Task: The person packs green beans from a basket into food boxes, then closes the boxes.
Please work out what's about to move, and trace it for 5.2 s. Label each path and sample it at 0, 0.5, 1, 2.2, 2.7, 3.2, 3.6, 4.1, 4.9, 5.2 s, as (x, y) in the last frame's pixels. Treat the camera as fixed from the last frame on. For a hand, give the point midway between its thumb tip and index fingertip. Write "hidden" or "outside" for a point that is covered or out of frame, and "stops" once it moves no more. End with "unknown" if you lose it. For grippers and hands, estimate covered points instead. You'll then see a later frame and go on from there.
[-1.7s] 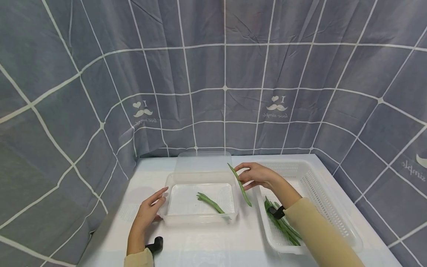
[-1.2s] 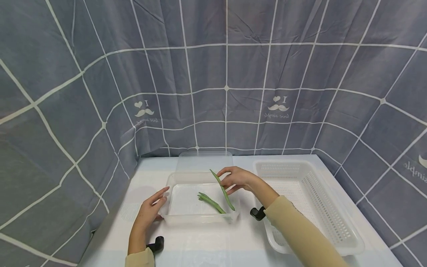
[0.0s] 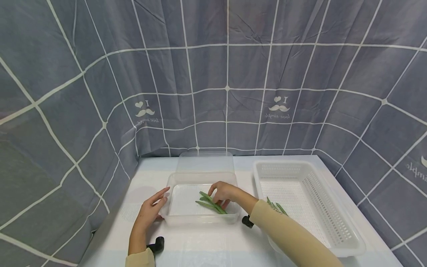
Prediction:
green bean: hidden hidden hidden (294, 225) (294, 225) (294, 225) (291, 225) (287, 223) (276, 204) (269, 196)
right hand: (209, 202) (209, 202) (215, 188) (277, 195) (289, 208) (285, 214) (278, 214) (276, 213) (267, 192) (261, 184)

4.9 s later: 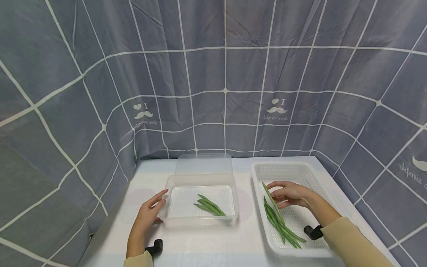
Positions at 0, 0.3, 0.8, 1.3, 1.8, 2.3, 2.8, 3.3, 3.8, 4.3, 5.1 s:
green bean: (275, 205) (268, 197) (243, 190) (220, 193) (216, 197) (211, 203) (212, 206) stops
right hand: (265, 193) (260, 185) (234, 177) (212, 182) (204, 188) (201, 198) (202, 203) (203, 204) (203, 190) (229, 177) (274, 196)

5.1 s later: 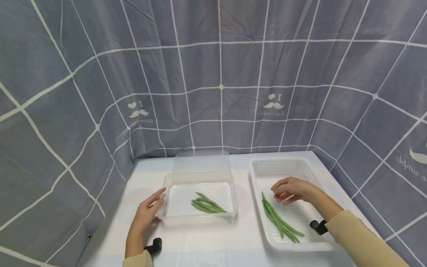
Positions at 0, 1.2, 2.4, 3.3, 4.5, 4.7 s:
green bean: (283, 222) (282, 221) (262, 198) (210, 191) (203, 206) (203, 206)
right hand: (271, 192) (269, 211) (249, 185) (200, 181) (196, 203) (197, 203)

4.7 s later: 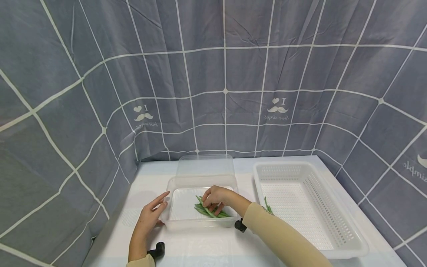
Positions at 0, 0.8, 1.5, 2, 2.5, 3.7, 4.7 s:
right hand: (200, 206) (203, 202) (222, 187) (254, 183) (273, 192) (276, 215) (272, 219)

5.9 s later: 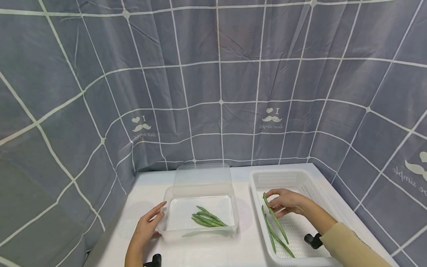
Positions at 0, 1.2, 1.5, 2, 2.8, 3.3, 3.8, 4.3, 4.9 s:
green bean: (276, 218) (221, 200) (213, 203) (208, 206) (204, 210) (204, 214) (205, 215) (205, 220) (206, 219)
right hand: (264, 204) (213, 186) (205, 190) (199, 193) (194, 201) (195, 208) (196, 211) (195, 211) (209, 189)

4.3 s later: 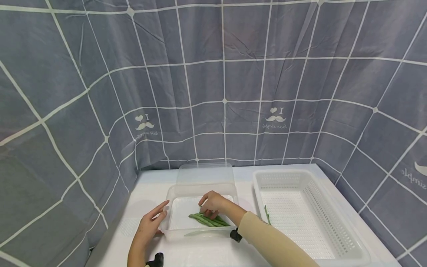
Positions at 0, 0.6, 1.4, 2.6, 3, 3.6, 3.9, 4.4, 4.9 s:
green bean: hidden hidden (281, 238) (281, 238) (281, 235) (285, 233) (287, 229) (280, 214) (260, 202)
right hand: (198, 210) (212, 189) (259, 183) (270, 218) (267, 220) (270, 215) (272, 210) (266, 195) (249, 182)

